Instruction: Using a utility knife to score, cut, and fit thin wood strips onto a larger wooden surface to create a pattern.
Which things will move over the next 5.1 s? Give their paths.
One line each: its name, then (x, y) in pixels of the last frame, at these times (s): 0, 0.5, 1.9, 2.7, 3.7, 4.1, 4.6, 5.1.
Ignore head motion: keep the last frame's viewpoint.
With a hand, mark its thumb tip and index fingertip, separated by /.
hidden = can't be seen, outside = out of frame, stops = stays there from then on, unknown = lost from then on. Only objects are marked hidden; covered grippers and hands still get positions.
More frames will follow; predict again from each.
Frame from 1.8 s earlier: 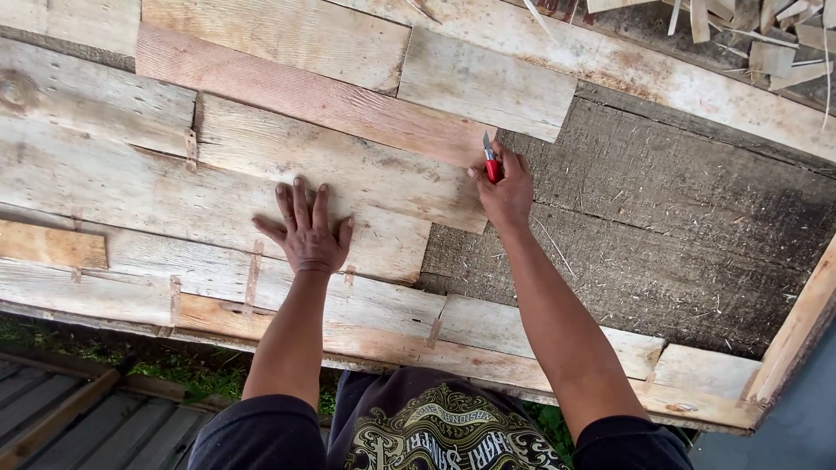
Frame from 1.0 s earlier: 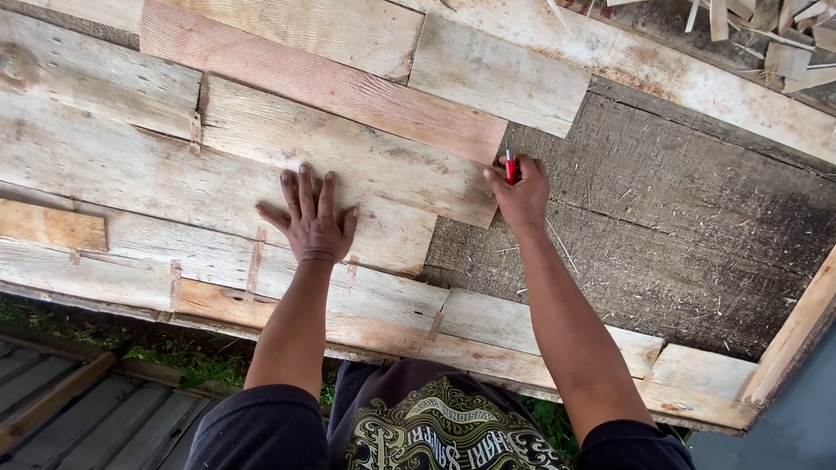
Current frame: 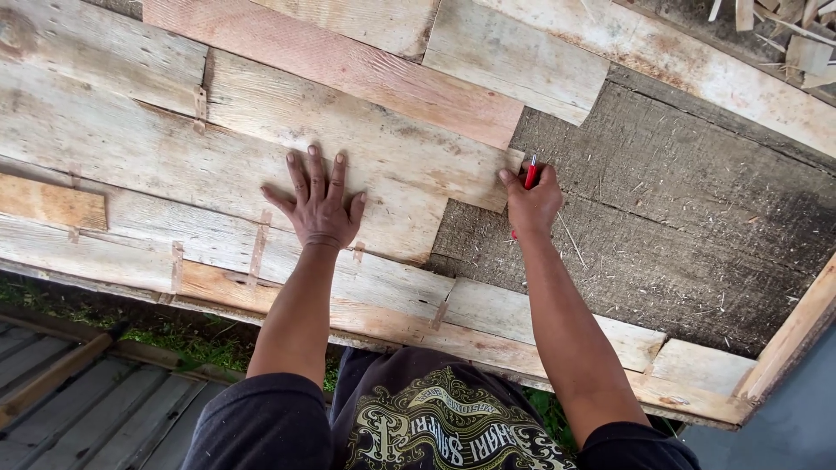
red utility knife: (529, 180) (526, 182) (480, 174) (531, 140) (531, 137) (499, 127) (457, 115) (417, 104)
long pink wood strip: (333, 68) (333, 68) (332, 56) (334, 59) (331, 57) (322, 50) (317, 49) (317, 46)
left hand: (361, 193)/(344, 151) (363, 193)/(344, 151) (406, 136)/(383, 78) (405, 138)/(384, 79) (405, 140)/(383, 79) (410, 134)/(382, 74) (391, 122)/(367, 70) (353, 101)/(336, 57)
right hand: (501, 171)/(522, 169) (499, 173)/(521, 172) (452, 164)/(469, 156) (505, 126)/(515, 126) (507, 126)/(516, 129) (476, 126)/(493, 111) (425, 101)/(433, 100) (417, 103)/(426, 101)

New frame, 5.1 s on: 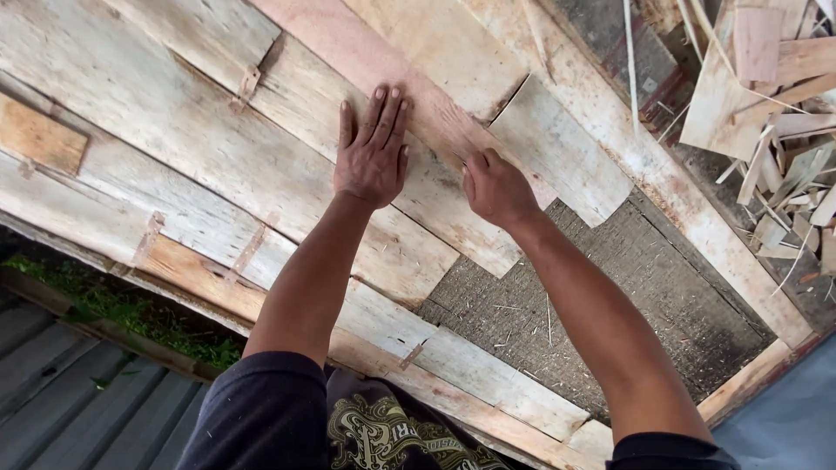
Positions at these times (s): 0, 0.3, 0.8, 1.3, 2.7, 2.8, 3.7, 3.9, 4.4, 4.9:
red utility knife: (461, 165) (440, 151) (438, 151) (439, 146) (451, 149) (451, 149) hidden hidden hidden hidden
long pink wood strip: (389, 78) (394, 79) (398, 87) (421, 109) (441, 124) (442, 123) (454, 129) (457, 131) (438, 119) (453, 130)
left hand: (407, 145)/(407, 100) (412, 143)/(415, 99) (416, 142)/(421, 101) stops
right hand: (464, 168)/(471, 167) (441, 156)/(451, 153) (440, 155)/(449, 158) (444, 159)/(450, 157) (457, 165)/(464, 148) (457, 165)/(465, 149) (472, 183)/(480, 169) (483, 190)/(485, 178) (448, 165)/(455, 159) (464, 178)/(471, 165)

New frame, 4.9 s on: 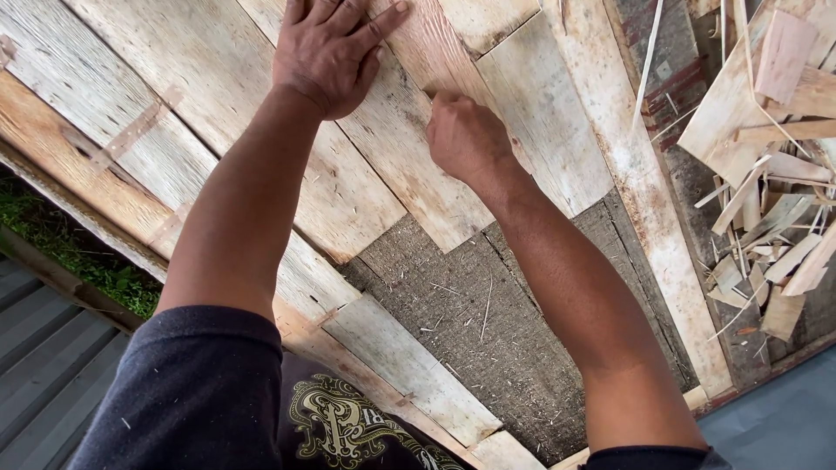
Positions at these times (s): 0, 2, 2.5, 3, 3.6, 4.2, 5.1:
red utility knife: hidden hidden hidden (499, 221) (503, 217) (508, 214) (502, 172)
long pink wood strip: (431, 46) (440, 70) (435, 61) (418, 21) outside (404, 13) (404, 5)
left hand: (383, 53)/(405, 3) (374, 44)/(384, 20) (380, 47)/outside stops
right hand: (432, 122)/(444, 110) (490, 203)/(494, 192) (518, 229)/(523, 232) (480, 200)/(496, 198) (433, 137)/(439, 106) (484, 193)/(505, 200) (496, 162)/(510, 160)

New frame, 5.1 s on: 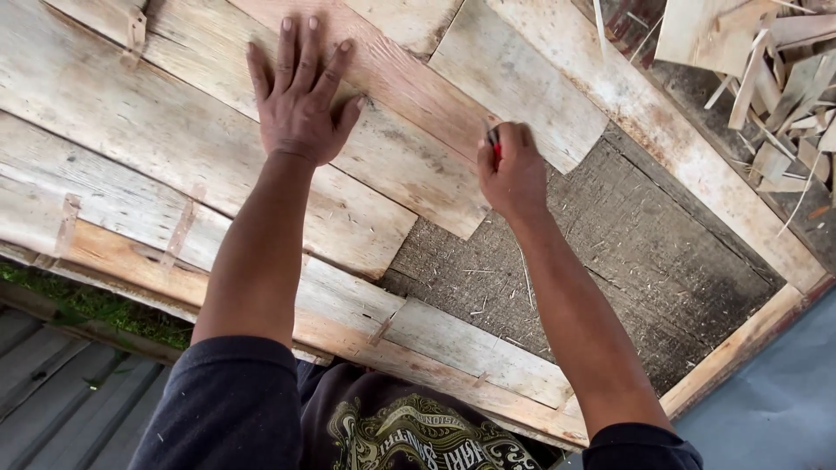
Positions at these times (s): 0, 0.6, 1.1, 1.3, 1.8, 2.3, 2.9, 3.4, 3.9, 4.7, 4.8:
red utility knife: (496, 153) (564, 179) (581, 170) (587, 166) (539, 176) (528, 172) (526, 169) (474, 166) (459, 201) (514, 172) (514, 170)
long pink wood strip: (355, 50) (333, 46) (317, 23) (318, 25) (320, 26) (319, 25) (311, 23) (321, 20) (314, 21) stops
short wide whitish wood piece: (519, 84) (511, 85) (521, 84) (543, 71) (536, 66) stops
long thin wood sliver: hidden hidden hidden hidden hidden hidden hidden (438, 146) (421, 181) (392, 242) (392, 242)
right hand: (487, 146)/(500, 139) (571, 135)/(588, 138) (589, 129)/(598, 141) (599, 122)/(605, 136) (525, 150)/(536, 133) (507, 149)/(517, 140) (505, 146)/(515, 143) (469, 175)/(478, 161) (449, 218)/(446, 215) (486, 158)/(511, 140) (486, 158)/(510, 141)

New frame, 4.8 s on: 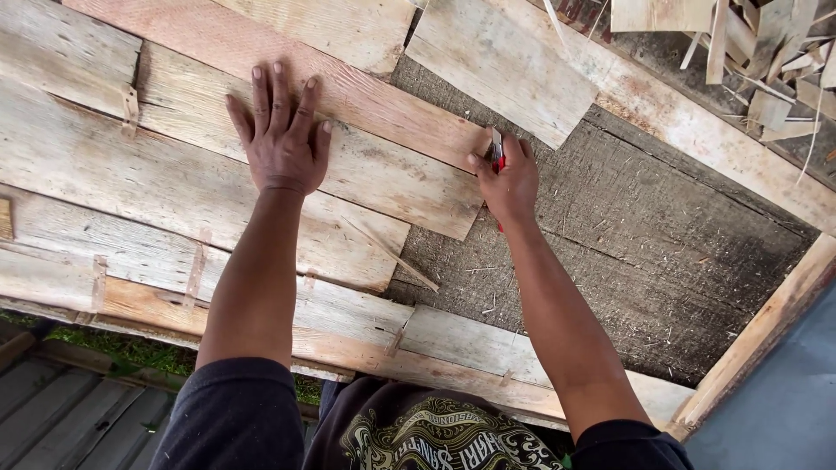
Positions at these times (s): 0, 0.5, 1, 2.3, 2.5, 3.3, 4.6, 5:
red utility knife: (499, 164) (452, 126) (309, 95) (332, 98) (337, 100) (363, 113) (439, 138) (375, 140)
long pink wood strip: (277, 65) (279, 61) (273, 59) (303, 68) (304, 69) (316, 75) (314, 71) (279, 63)
left hand: (327, 120)/(315, 78) (311, 116)/(298, 71) (293, 101)/(269, 60) (296, 99)/(271, 61) (296, 98)/(272, 61) (299, 102)/(274, 59) (291, 100)/(268, 57) (291, 103)/(270, 58)
right hand: (470, 158)/(490, 137) (449, 137)/(452, 126) (318, 100)/(327, 98) (347, 104)/(351, 105) (351, 106)/(355, 104) (375, 117)/(379, 114) (412, 152)/(424, 131) (372, 147)/(374, 144)

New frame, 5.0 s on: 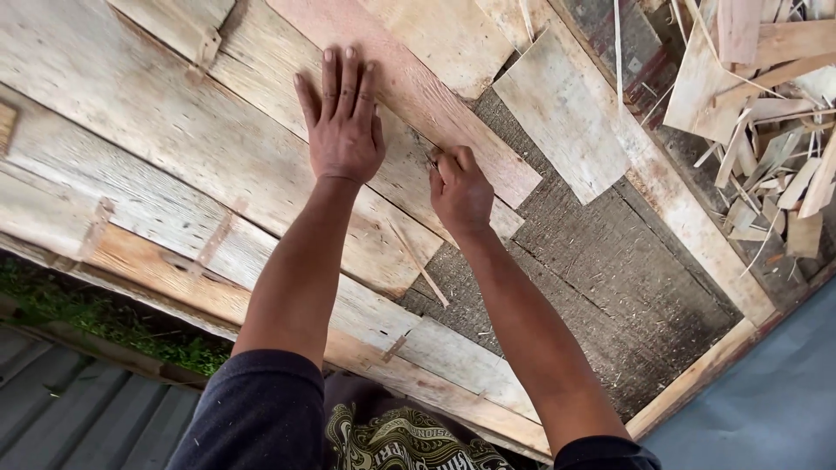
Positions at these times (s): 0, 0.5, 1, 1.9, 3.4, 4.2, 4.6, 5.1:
red utility knife: (436, 159) (428, 157) (413, 159) (525, 206) (574, 230) (574, 244) (575, 235) (573, 235)
long pink wood strip: (379, 65) (365, 52) (373, 49) (384, 60) (389, 68) (401, 69) (394, 67) (391, 64)
short wide whitish wood piece: (562, 115) (562, 115) (562, 115) (562, 115) (558, 132) (555, 156) (550, 147) (549, 146)
left hand: (376, 105)/(372, 58) (405, 132)/(401, 124) (391, 126)/(387, 125) (406, 131)/(448, 104) (428, 130)/(436, 116) (454, 132)/(481, 111) (447, 132)/(479, 115) (440, 134)/(479, 116)
right hand: (432, 165)/(435, 163) (425, 164)/(427, 158) (406, 149)/(411, 143) (507, 191)/(537, 179) (590, 199)/(602, 204) (594, 216)/(603, 220) (595, 205)/(602, 210) (593, 204)/(600, 209)

